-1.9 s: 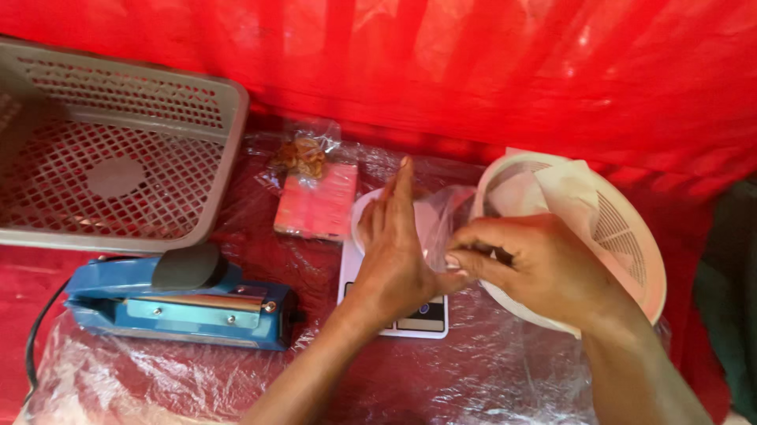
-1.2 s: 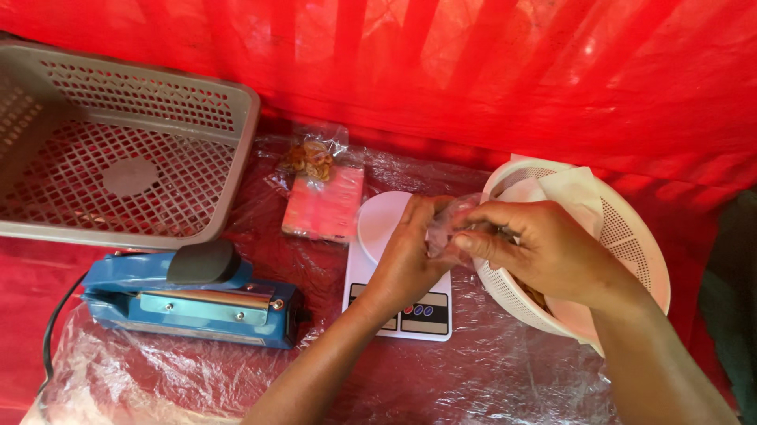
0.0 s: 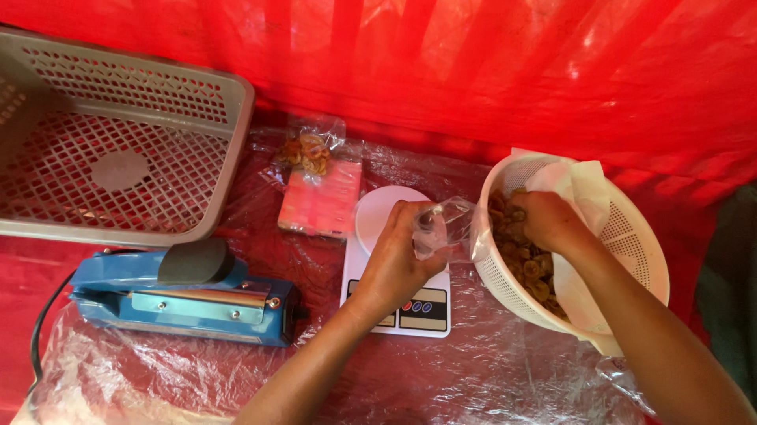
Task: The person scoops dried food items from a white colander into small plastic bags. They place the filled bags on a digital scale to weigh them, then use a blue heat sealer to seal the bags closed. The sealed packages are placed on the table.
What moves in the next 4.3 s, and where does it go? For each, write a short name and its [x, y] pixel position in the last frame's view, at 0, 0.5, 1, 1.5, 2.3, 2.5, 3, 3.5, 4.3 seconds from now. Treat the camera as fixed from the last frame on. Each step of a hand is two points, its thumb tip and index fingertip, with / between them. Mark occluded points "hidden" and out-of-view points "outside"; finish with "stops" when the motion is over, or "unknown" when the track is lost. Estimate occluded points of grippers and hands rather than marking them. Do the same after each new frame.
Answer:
pinch of dried yellow chips: hidden [538, 209] [481, 186] hidden hidden hidden hidden hidden hidden
left hand: [449, 254]/[433, 206] [448, 258]/[433, 209] [457, 256]/[442, 204] [459, 256]/[447, 217] [465, 244]/[443, 183] [451, 245]/[435, 208] [452, 262]/[426, 206] [451, 260]/[429, 204] [456, 259]/[437, 202]
right hand: [512, 228]/[505, 201] [551, 199]/[540, 197] [499, 188]/[493, 169] [468, 221]/[455, 206] [492, 209]/[477, 185] [507, 222]/[493, 224] [491, 222]/[494, 200] [543, 204]/[536, 186] [441, 223]/[433, 199]

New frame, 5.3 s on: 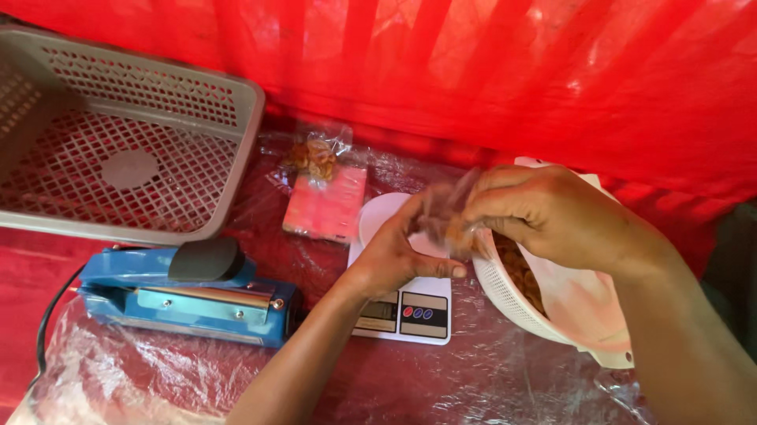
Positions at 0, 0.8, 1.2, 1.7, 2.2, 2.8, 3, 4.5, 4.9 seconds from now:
small clear plastic bag: [450, 220] [454, 223] [454, 223] [461, 230] [461, 239] [461, 228] [460, 213] [458, 224] [463, 226]
pinch of dried yellow chips: hidden hidden [526, 242] [559, 169] [482, 222] hidden hidden hidden hidden
pinch of dried yellow chips: hidden hidden hidden hidden hidden hidden hidden [543, 230] [543, 190]
left hand: [462, 273]/[456, 198] [458, 261]/[456, 234] [455, 258]/[454, 232] [465, 263]/[466, 235] [462, 264]/[463, 236] [448, 259]/[450, 228] [450, 258]/[450, 225] [454, 255]/[453, 227] [458, 257]/[458, 230]
right hand: [480, 228]/[462, 222] [512, 280]/[497, 241] [528, 249]/[527, 240] [584, 171]/[580, 158] [484, 235]/[473, 214] [477, 213]/[465, 200] [471, 199]/[459, 186] [535, 210]/[534, 211] [541, 170]/[536, 166]

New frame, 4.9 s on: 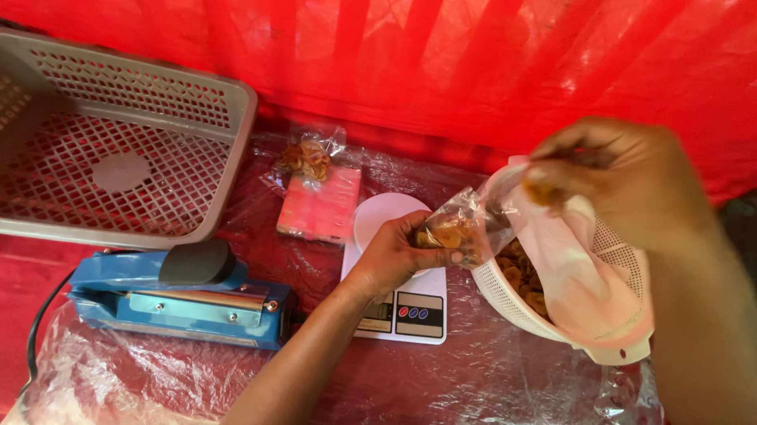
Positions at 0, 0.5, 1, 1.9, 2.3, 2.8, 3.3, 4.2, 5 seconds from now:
small clear plastic bag: [461, 227] [458, 230] [458, 226] [442, 208] [411, 208] [407, 235] stops
left hand: [456, 258]/[456, 231] [454, 253]/[451, 229] [445, 249]/[444, 214] [402, 215]/[380, 180] [385, 207]/[372, 176] [384, 204]/[374, 175] [385, 206]/[378, 179] [391, 216]/[387, 190] [393, 222]/[391, 195]
right hand: [539, 170]/[534, 166] [486, 247]/[487, 218] [509, 207]/[491, 195] [461, 200]/[457, 194] [435, 210]/[435, 206] [443, 277]/[436, 217] [486, 254]/[485, 198] [423, 255]/[414, 236] [422, 253]/[421, 243]

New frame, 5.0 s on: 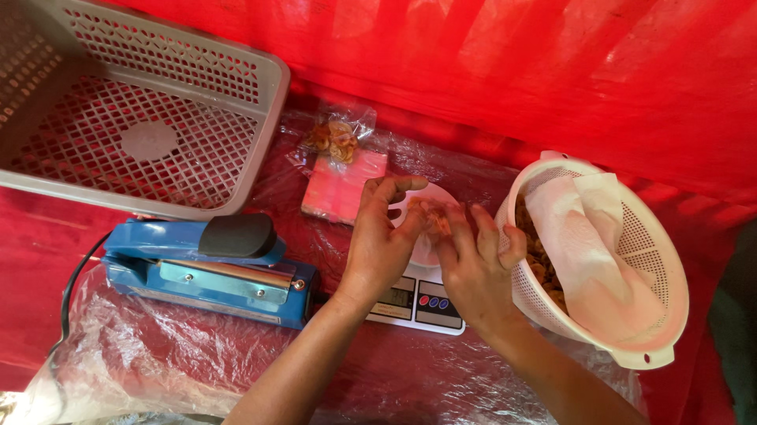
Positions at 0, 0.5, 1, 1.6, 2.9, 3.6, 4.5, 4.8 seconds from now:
single dried yellow chip: hidden [470, 250] [469, 251] hidden hidden hidden [468, 247] [571, 219]
left hand: [422, 209]/[421, 181] [427, 209]/[428, 185] [430, 215]/[432, 195] stops
right hand: [445, 243]/[445, 232] [485, 257]/[488, 245] [484, 259]/[487, 247] [441, 229]/[453, 225] [436, 239]/[439, 226] [435, 239]/[442, 220] [467, 260]/[471, 249] [584, 237]/[598, 229]

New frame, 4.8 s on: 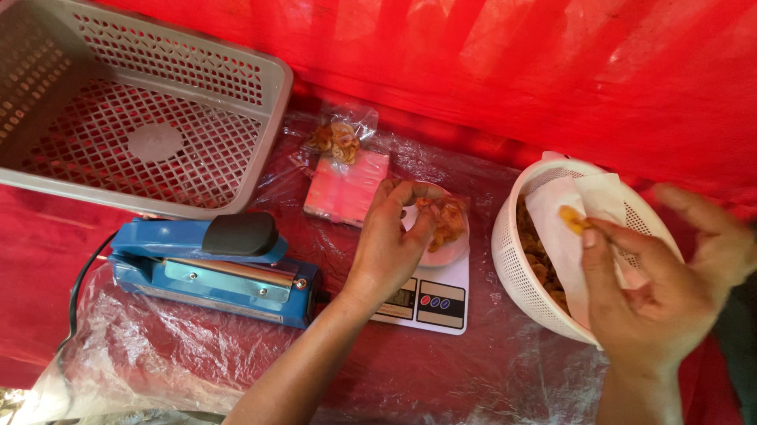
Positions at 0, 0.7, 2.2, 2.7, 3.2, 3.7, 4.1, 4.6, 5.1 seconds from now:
small clear plastic bag: [444, 223] [444, 225] [501, 256] [479, 235] [468, 236] [484, 206] [475, 196] [475, 212] [459, 223]
left hand: [428, 210]/[437, 195] [430, 211]/[437, 193] [440, 268]/[466, 247] [458, 243]/[463, 224] [440, 238]/[450, 228] [469, 235]/[454, 181] [470, 227]/[464, 189] [456, 211]/[460, 205] [438, 204]/[448, 201]
right hand: [586, 238]/[600, 230] [607, 245]/[616, 232] [513, 228]/[509, 200] [513, 255]/[502, 228] [497, 244]/[494, 234] [532, 204]/[529, 197] [490, 238]/[486, 203] [488, 230]/[479, 204] [492, 218]/[484, 211]

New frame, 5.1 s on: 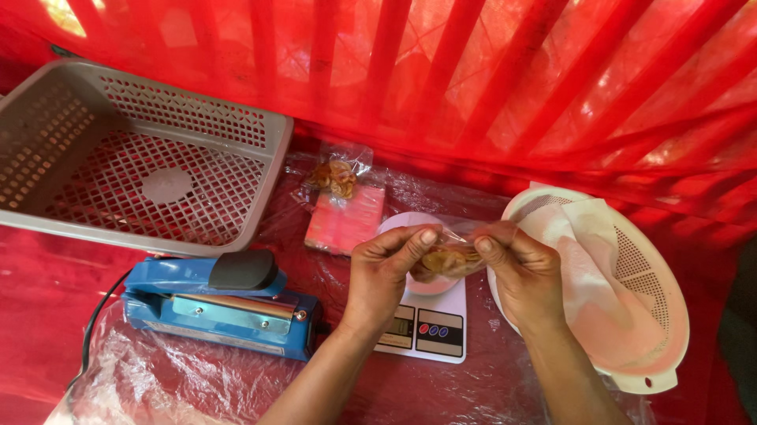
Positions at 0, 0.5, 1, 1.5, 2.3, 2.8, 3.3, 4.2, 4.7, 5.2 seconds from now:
small clear plastic bag: [451, 251] [447, 255] [437, 268] [451, 332] [428, 291] [380, 277] [314, 286] [270, 310] stops
left hand: [428, 235]/[438, 231] [411, 224]/[425, 225] [406, 242]/[384, 202] [445, 284]/[455, 236] [407, 283]/[426, 250] [351, 286]/[346, 250] [295, 307]/[259, 277] [265, 315]/[234, 291] [258, 318]/[209, 293] [258, 318]/[208, 293]
right hand: [482, 245]/[474, 239] [486, 242]/[484, 233] [506, 275]/[481, 260] [445, 274]/[407, 270] [441, 262]/[436, 245] [377, 253]/[369, 236] [295, 246]/[284, 240] [267, 261]/[252, 260] [252, 267]/[235, 258] [257, 260]/[246, 255]

